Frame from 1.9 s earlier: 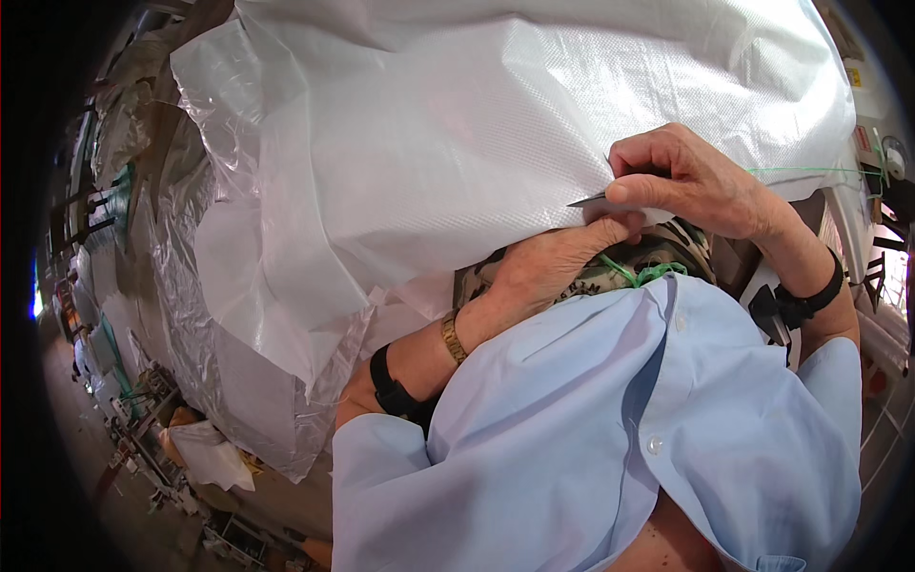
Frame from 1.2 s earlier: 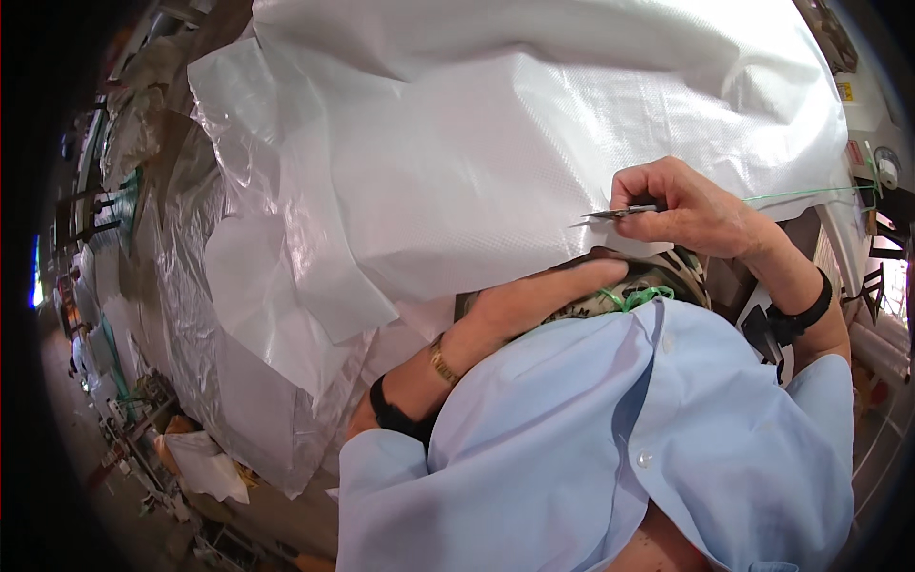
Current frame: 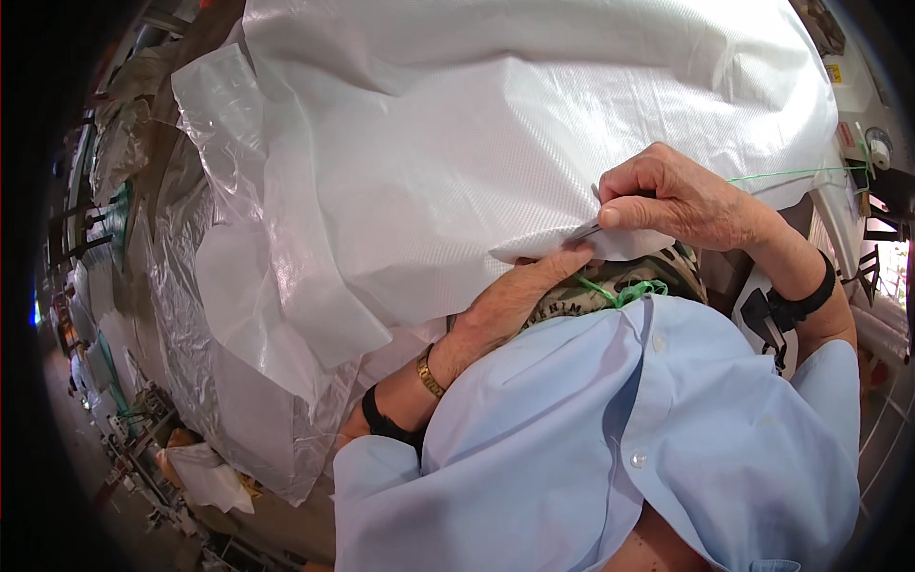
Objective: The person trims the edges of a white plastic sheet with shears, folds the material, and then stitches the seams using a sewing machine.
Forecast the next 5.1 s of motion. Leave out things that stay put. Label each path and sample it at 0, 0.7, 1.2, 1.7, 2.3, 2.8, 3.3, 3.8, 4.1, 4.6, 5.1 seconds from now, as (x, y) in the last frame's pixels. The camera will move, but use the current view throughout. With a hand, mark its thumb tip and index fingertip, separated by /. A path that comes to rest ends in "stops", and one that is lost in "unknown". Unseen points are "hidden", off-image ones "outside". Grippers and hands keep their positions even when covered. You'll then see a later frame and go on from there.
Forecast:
small black thread snips: (593, 226) (594, 231) (592, 226) (589, 227) (611, 218) (608, 218) (599, 227) (602, 226) (598, 231) (599, 235) (597, 240)
left hand: (576, 246)/(593, 242) (583, 248)/(599, 248) (605, 236)/(618, 235) (614, 240)/(629, 233) (624, 240)/(632, 244) (575, 242)/(578, 225) (580, 247)/(588, 236) (599, 254)/(605, 246) (603, 253)/(606, 239) (615, 251)/(617, 233) (621, 254)/(624, 243)
right hand: (595, 218)/(623, 235) (594, 222)/(631, 237) (593, 217)/(629, 235) (591, 212)/(640, 221) (604, 244)/(638, 235) (608, 239)/(631, 228) (603, 225)/(638, 231) (601, 209)/(621, 244) (603, 219)/(624, 245) (599, 222)/(625, 245) (602, 231)/(637, 245)

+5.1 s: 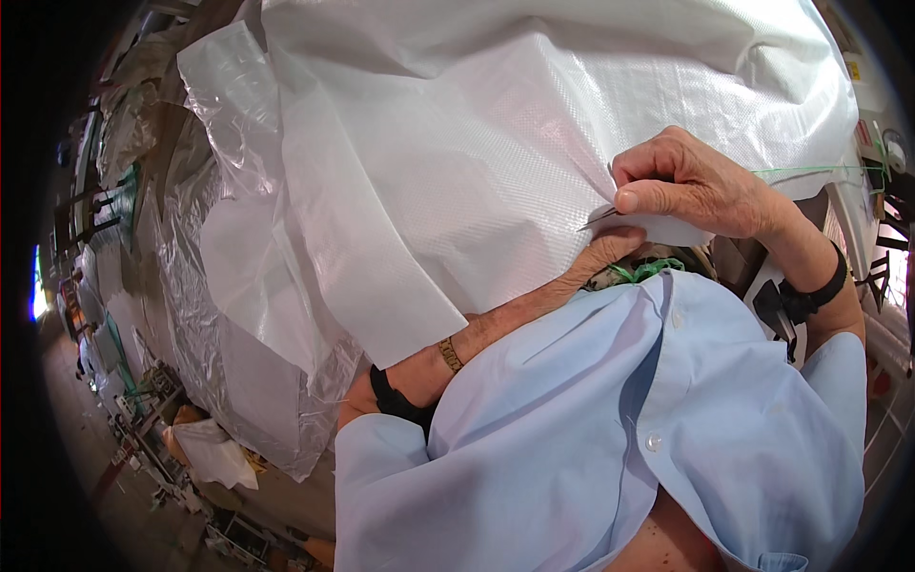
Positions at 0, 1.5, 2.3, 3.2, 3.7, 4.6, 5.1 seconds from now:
white woven plastic sheet: (536, 122) (585, 8) outside (739, 87) (660, 112) (612, 112) (644, 97)
small black thread snips: (608, 214) (801, 45) (821, 227) (834, 287) (613, 40) (589, 66) (651, 180)
left hand: (632, 231)/(636, 222) (376, 174)/(416, 144) unknown
right hand: (613, 205)/(649, 223) (793, 47)/(799, 62) (815, 211)/(818, 220) (826, 279)/(830, 260) (616, 47)/(601, 12) (580, 68)/(576, 64) (630, 190)/(632, 156)

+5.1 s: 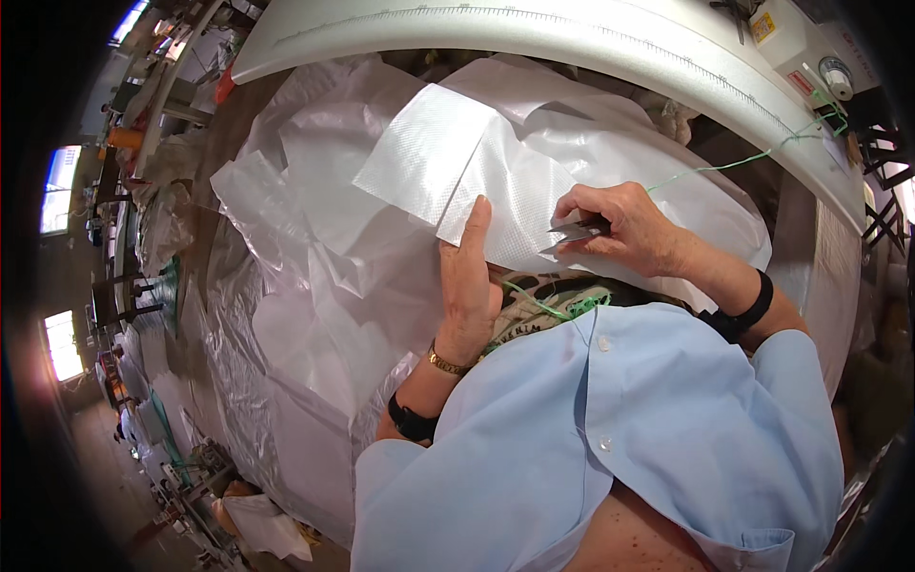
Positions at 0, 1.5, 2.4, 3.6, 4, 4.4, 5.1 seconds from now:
white woven plastic sheet: (558, 164) (525, 213) (514, 213) stops
small black thread snips: (580, 232) (568, 292) (561, 283) (548, 280) stops
left hand: (482, 205)/(477, 183) (537, 299)/(536, 285) (554, 298)/(549, 268) (573, 299)/(565, 275) (575, 304)/(571, 277) (576, 302)/(572, 279) (576, 301)/(579, 292)
right hand: (564, 245)/(560, 217) (578, 280)/(598, 293) (571, 274)/(585, 289) (559, 271)/(574, 282) stops

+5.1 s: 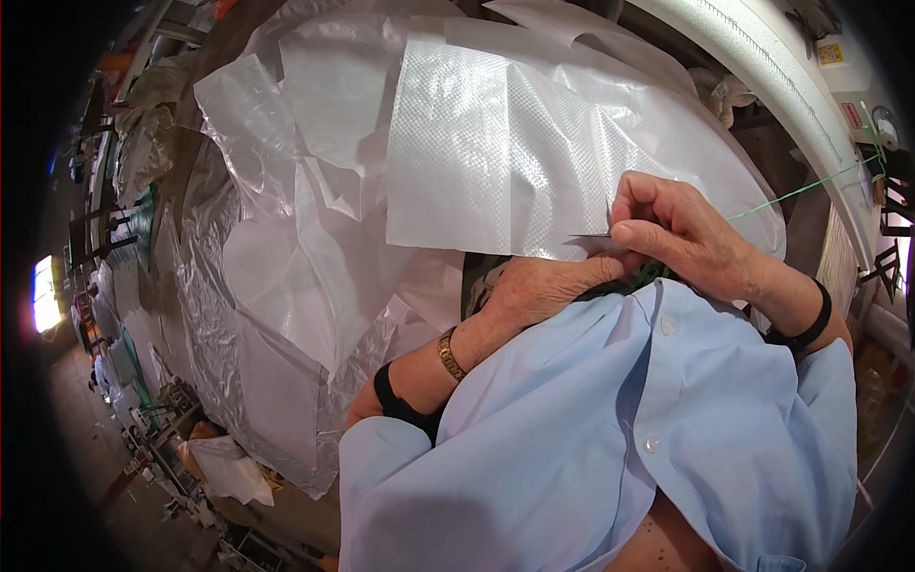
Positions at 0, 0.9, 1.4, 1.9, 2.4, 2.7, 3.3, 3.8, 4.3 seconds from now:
white woven plastic sheet: (565, 146) (569, 150) (566, 149) (551, 142) (536, 123) (526, 128) (573, 118) (630, 126) (633, 126)
small black thread snips: (598, 236) (598, 239) (595, 235) (626, 206) (594, 202) (599, 203) (599, 228) (636, 219) (644, 208)
left hand: (621, 264)/(617, 254) (636, 272)/(640, 252) (638, 272)/(649, 271) (630, 276)/(623, 247) (476, 218)/(516, 181) (398, 199)/(450, 173) (508, 183)/(490, 149) (579, 165)/(560, 132) (593, 159)/(581, 141)
right hand: (616, 229)/(629, 242) (611, 228)/(630, 240) (606, 230)/(626, 233) (618, 236)/(602, 166) (599, 192)/(574, 160) (593, 209)/(576, 170) (625, 237)/(605, 225) (657, 221)/(658, 230) (669, 209)/(664, 226)

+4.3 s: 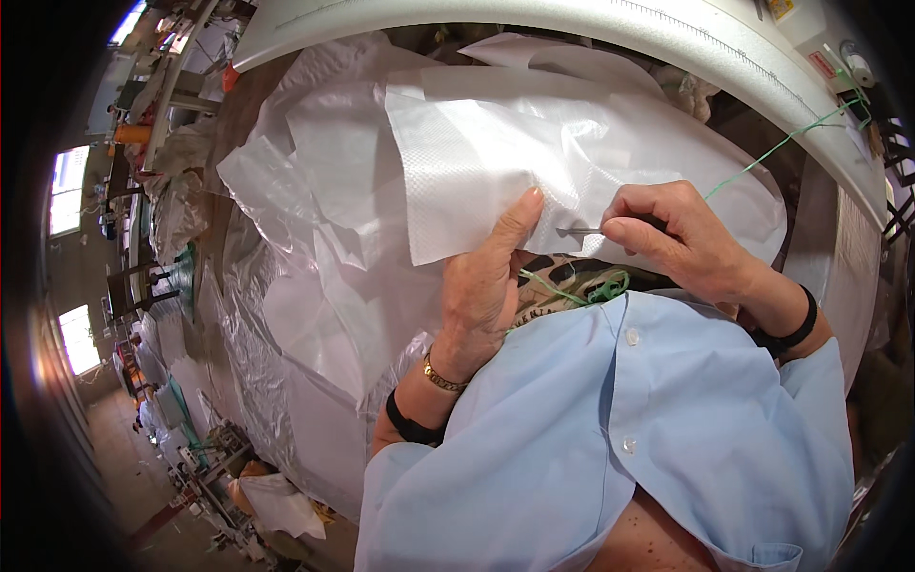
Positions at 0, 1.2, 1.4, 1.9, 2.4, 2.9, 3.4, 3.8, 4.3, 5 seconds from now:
white woven plastic sheet: (565, 157) (564, 154) (567, 157) (563, 163) (557, 157) (551, 156) (545, 157) (526, 152) stops
small black thread snips: (589, 230) (587, 231) (586, 229) (583, 225) (579, 236) (575, 245) (562, 246) (531, 229) (530, 239) (531, 246)
left hand: (529, 198)/(526, 181) (559, 199)/(553, 185) (558, 199)/(552, 184) (547, 248)/(548, 218) (554, 247)/(565, 227) (563, 253)/(577, 237) (555, 256)/(569, 235) (511, 247)/(476, 204) (527, 257)/(504, 213) (542, 264)/(533, 229)
right hand: (607, 226)/(617, 242) (601, 228)/(614, 248) (601, 227)/(614, 247) (596, 222)/(615, 246) (589, 227)/(617, 238) (580, 246)/(620, 231) (571, 241)/(613, 237) (535, 230)/(580, 230) (534, 238)/(569, 242) (536, 248)/(577, 242)

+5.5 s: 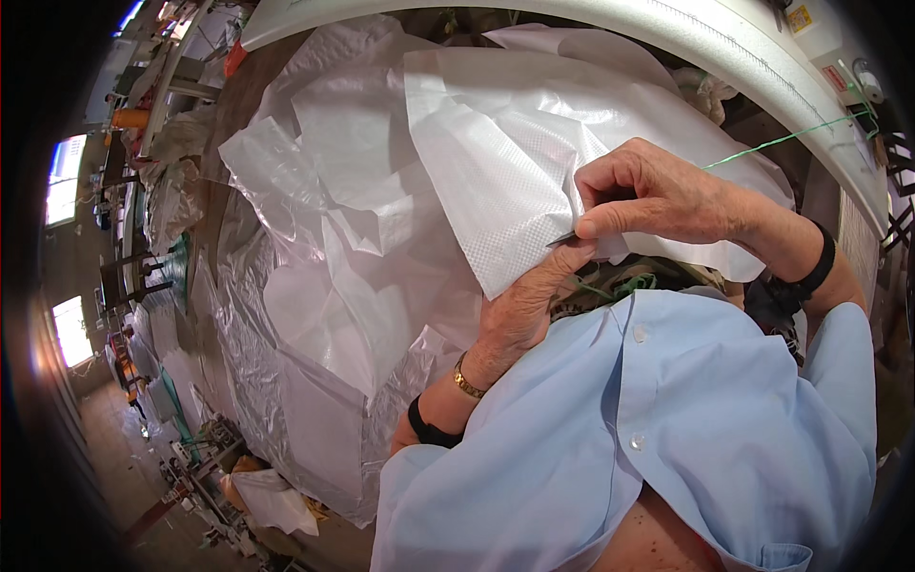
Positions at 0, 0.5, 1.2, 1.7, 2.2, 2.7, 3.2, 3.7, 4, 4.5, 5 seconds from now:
white woven plastic sheet: (558, 143) (556, 140) (553, 142) (553, 140) (547, 142) (573, 132) (583, 134) (562, 128) stops
small black thread snips: (569, 236) (565, 224) (564, 234) (561, 233) (588, 202) (578, 236) (583, 227) (569, 228) (570, 230) (572, 240) (574, 239)
left hand: (577, 250)/(572, 217) (533, 239)/(536, 221) (559, 247)/(552, 210) (556, 254)/(545, 217) (503, 243)/(487, 212) (566, 252)/(565, 235) (591, 267)/(587, 225) (599, 271)/(596, 232) (602, 276)/(601, 231) (611, 278)/(607, 230) (614, 273)/(611, 228)
right hand: (575, 236)/(618, 231) (572, 225)/(616, 221) (575, 236)/(617, 225) (575, 240)/(625, 225) (599, 219)/(618, 206) (598, 234)/(612, 239) (595, 225)/(625, 236) (579, 230)/(606, 201) (582, 225)/(603, 205) (581, 232)/(608, 207) (585, 224)/(616, 216)

